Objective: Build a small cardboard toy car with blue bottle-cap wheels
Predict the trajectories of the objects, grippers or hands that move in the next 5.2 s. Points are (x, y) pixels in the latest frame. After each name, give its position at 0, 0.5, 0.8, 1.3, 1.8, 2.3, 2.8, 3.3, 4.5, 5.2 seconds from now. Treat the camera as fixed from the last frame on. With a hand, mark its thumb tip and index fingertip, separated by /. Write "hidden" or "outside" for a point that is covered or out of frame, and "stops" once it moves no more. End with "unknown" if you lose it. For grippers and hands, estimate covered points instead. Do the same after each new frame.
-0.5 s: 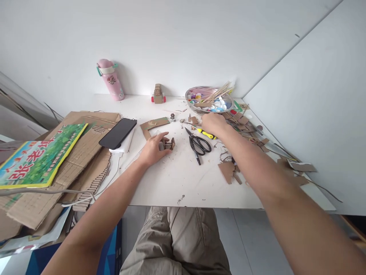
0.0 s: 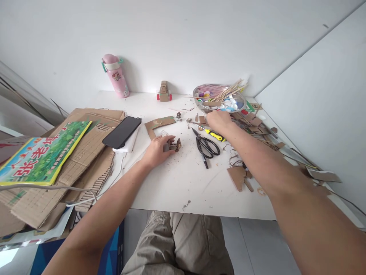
black-handled scissors: (205, 144) (205, 144) (205, 144) (205, 144) (205, 144) (205, 144) (201, 141) (209, 134) (206, 137) (200, 134)
short thin wooden stick: hidden hidden hidden (216, 106) (200, 129) (190, 145) (175, 132) (189, 117) (181, 125) (185, 142)
left hand: (172, 152)/(175, 139) (172, 152)/(175, 140) (171, 153)/(175, 138) (170, 150)/(173, 138) (171, 149)/(172, 135) (177, 147)/(175, 135) (167, 135)/(172, 137) (180, 123)/(188, 121) (174, 128)/(178, 133) (181, 145)/(184, 138)
right hand: (198, 123)/(199, 119) (208, 122)/(206, 120) (212, 122)/(209, 122) (209, 112)/(210, 114) (191, 136)/(191, 137) (190, 144)/(187, 147) (203, 149)/(204, 151) (209, 126)/(199, 145) (196, 142)/(208, 148) (189, 145)/(187, 149)

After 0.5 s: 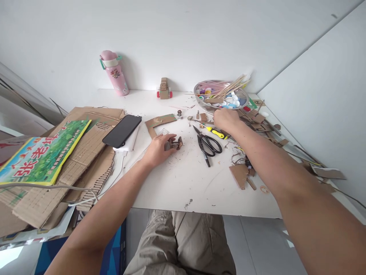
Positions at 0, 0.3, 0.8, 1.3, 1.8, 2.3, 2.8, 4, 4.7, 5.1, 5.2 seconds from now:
black-handled scissors: (207, 142) (207, 142) (207, 142) (207, 142) (207, 142) (203, 139) (212, 132) (208, 135) (202, 132) stops
short thin wooden stick: hidden hidden (217, 103) (201, 127) (192, 143) (176, 131) (190, 115) (182, 123) (187, 140) (196, 130) (195, 135)
left hand: (173, 151)/(176, 138) (172, 151)/(176, 137) (171, 149)/(174, 136) (172, 148)/(173, 134) (179, 145)/(176, 133) (168, 134)/(173, 136) (181, 121)/(189, 119) (175, 126)/(179, 131) (182, 143)/(185, 136) (168, 147)/(170, 139) (168, 144)/(169, 139)
right hand: (209, 119)/(208, 118) (214, 120)/(210, 120) (211, 109)/(211, 111) (192, 135)/(193, 135) (192, 142)/(188, 146) (205, 147)/(205, 149) (212, 124)/(201, 143) (198, 140)/(210, 146) (191, 143)/(188, 148) (200, 139)/(193, 138) (201, 138)/(195, 139)

